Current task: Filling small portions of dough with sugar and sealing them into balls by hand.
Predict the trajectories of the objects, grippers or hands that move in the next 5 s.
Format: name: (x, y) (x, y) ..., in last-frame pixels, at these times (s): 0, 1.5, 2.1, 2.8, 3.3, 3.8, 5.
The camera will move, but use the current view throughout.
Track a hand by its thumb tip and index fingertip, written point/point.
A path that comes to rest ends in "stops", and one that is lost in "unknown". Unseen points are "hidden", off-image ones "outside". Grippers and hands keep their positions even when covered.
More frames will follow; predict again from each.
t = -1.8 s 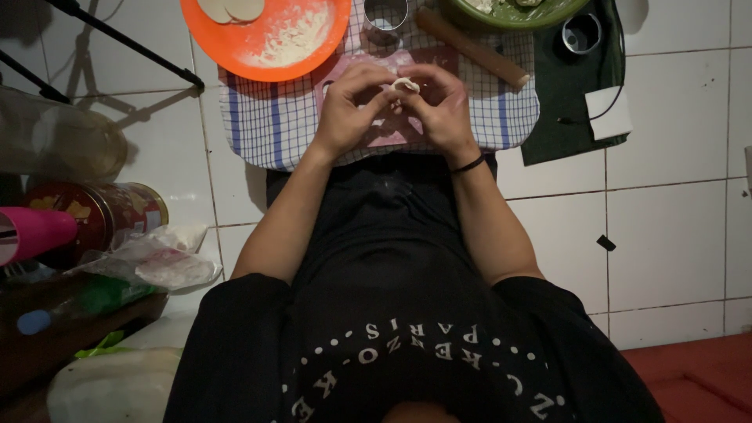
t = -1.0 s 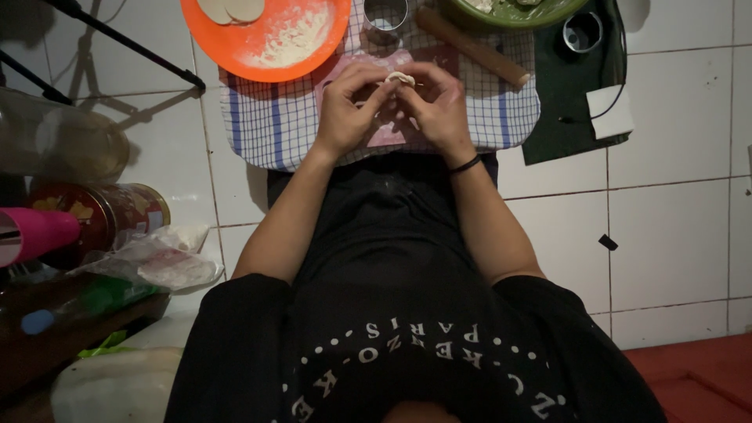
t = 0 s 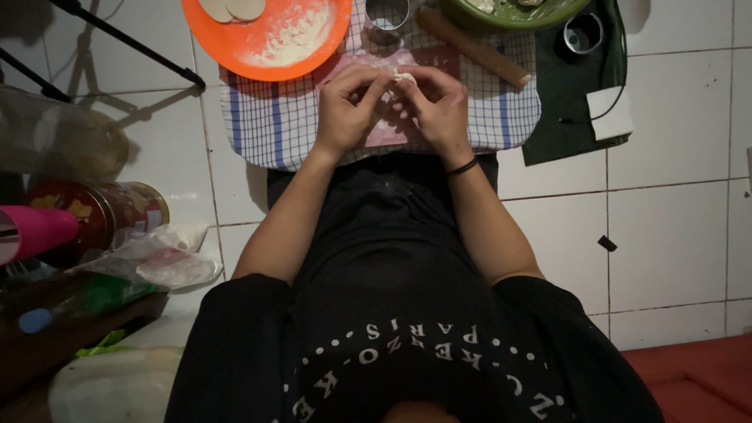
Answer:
small piece of white dough: (402, 79) (395, 83) (393, 78) (395, 81) (396, 79) (393, 81) (387, 76)
left hand: (389, 82)/(392, 81) (387, 91)/(387, 69) (387, 83)/(387, 64) (392, 87)/(393, 79) (390, 94)/(393, 63) (388, 87)/(387, 63) (378, 82)/(378, 58)
right hand: (399, 85)/(398, 72) (405, 84)/(404, 69) (392, 97)/(396, 65) (395, 89)/(398, 80) (398, 90)/(400, 69) (401, 91)/(397, 70) (416, 117)/(400, 61)

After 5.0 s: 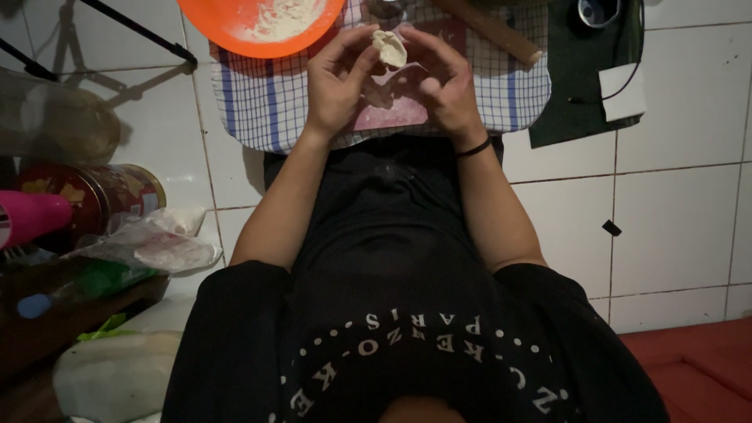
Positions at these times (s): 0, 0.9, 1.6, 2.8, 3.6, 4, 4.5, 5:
small piece of white dough: (389, 48) (388, 54) (389, 73) (392, 52) (393, 56) (394, 62) (390, 51) (385, 52)
left hand: (379, 55)/(379, 28) (386, 60)/(385, 40) (390, 62)/(392, 54) (392, 66)/(390, 50) (396, 71)/(394, 42) (395, 66)/(393, 60) (390, 61)/(388, 46) (386, 57)/(385, 48)
right hand: (420, 94)/(403, 32) (397, 67)/(392, 58) (393, 71)/(394, 66) (403, 64)/(398, 49) (403, 63)/(401, 44) (396, 68)/(395, 60) (400, 61)/(398, 46) (388, 74)/(387, 47)

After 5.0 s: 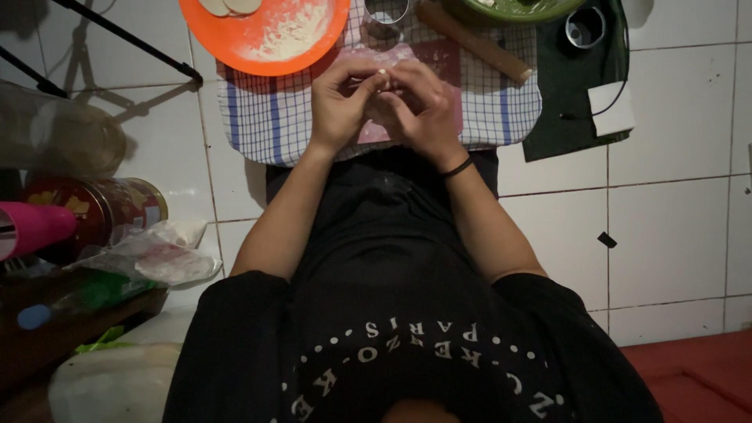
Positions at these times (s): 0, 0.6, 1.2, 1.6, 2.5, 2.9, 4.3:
small piece of white dough: (383, 75) (391, 72) (390, 71) (394, 73) (391, 70) (398, 73) (394, 85)
left hand: (385, 80)/(383, 71) (388, 83)/(389, 57) (385, 76)/(389, 64) (388, 83)/(392, 62) (385, 75)/(385, 57) (394, 85)/(392, 63) (390, 94)/(389, 85)
right hand: (386, 95)/(385, 71) (395, 87)/(399, 61) (390, 88)/(394, 63) (398, 88)/(401, 63) (391, 95)/(398, 61) (403, 86)/(406, 62) (393, 94)/(395, 86)

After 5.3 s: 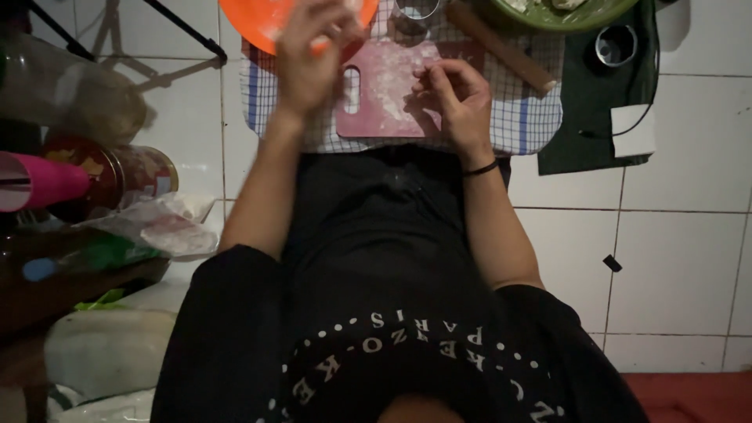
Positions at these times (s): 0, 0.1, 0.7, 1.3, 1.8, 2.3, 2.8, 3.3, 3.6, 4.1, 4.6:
small piece of white dough: (351, 6) (353, 8) (364, 20) (374, 32) (420, 62) (419, 72) (419, 67) (428, 65) (423, 66) (416, 68) (421, 77)
left hand: (357, 34)/(355, 17) (332, 23)/(326, 6) (319, 32)/(317, 16) (364, 30)/(371, 27) (413, 75)/(417, 62) (415, 84)/(425, 61) (416, 72)/(422, 51) (420, 83)/(425, 60) (415, 82)/(419, 66) (408, 66)/(414, 44) (423, 88)/(428, 60)
right hand: (434, 73)/(429, 66) (433, 74)/(428, 67) (433, 73)/(428, 68) (428, 77)/(429, 54) (428, 73)/(428, 55) (427, 66)/(435, 54) (415, 74)/(421, 60) (422, 68)/(425, 55) (418, 72)/(421, 66) (414, 81)/(420, 57) (420, 78)/(420, 67)

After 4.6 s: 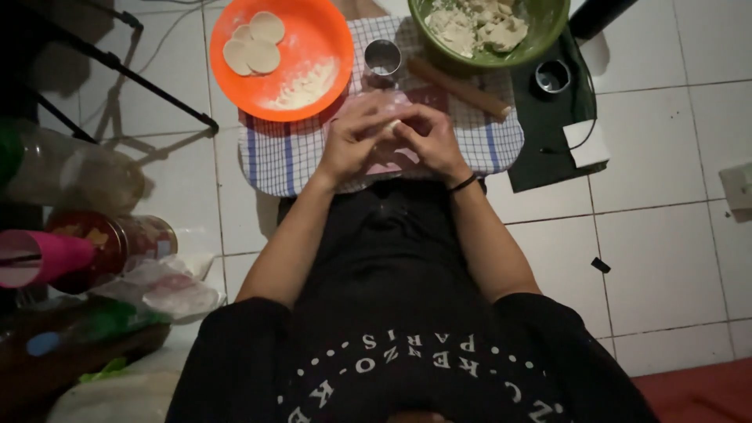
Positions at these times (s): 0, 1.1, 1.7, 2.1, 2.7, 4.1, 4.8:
small piece of white dough: (394, 126) (394, 113) (396, 111) (399, 106) (402, 112) stops
left hand: (398, 134)/(397, 111) (400, 129)/(396, 104) (396, 125)/(396, 100) (389, 117)/(386, 93) (384, 105)/(385, 92) stops
right hand: (393, 126)/(392, 117) (403, 112)/(401, 102) (399, 115)/(397, 99) (405, 107)/(396, 94) (396, 119)/(389, 101) (399, 116)/(388, 112) (401, 118)/(397, 90)

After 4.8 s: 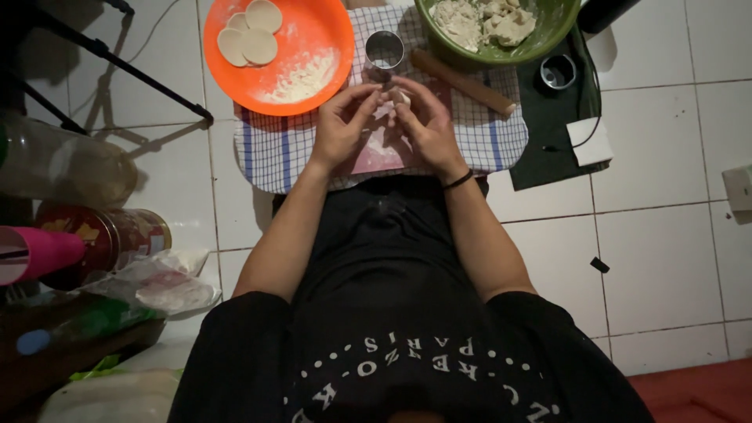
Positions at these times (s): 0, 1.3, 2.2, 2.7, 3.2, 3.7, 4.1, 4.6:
right hand: (395, 109)/(392, 79) (402, 103)/(388, 85) (395, 115)/(398, 75) (401, 107)/(395, 85) (400, 107)/(397, 71) (408, 103)/(395, 100) (407, 100)/(397, 94) (402, 106)/(392, 90)

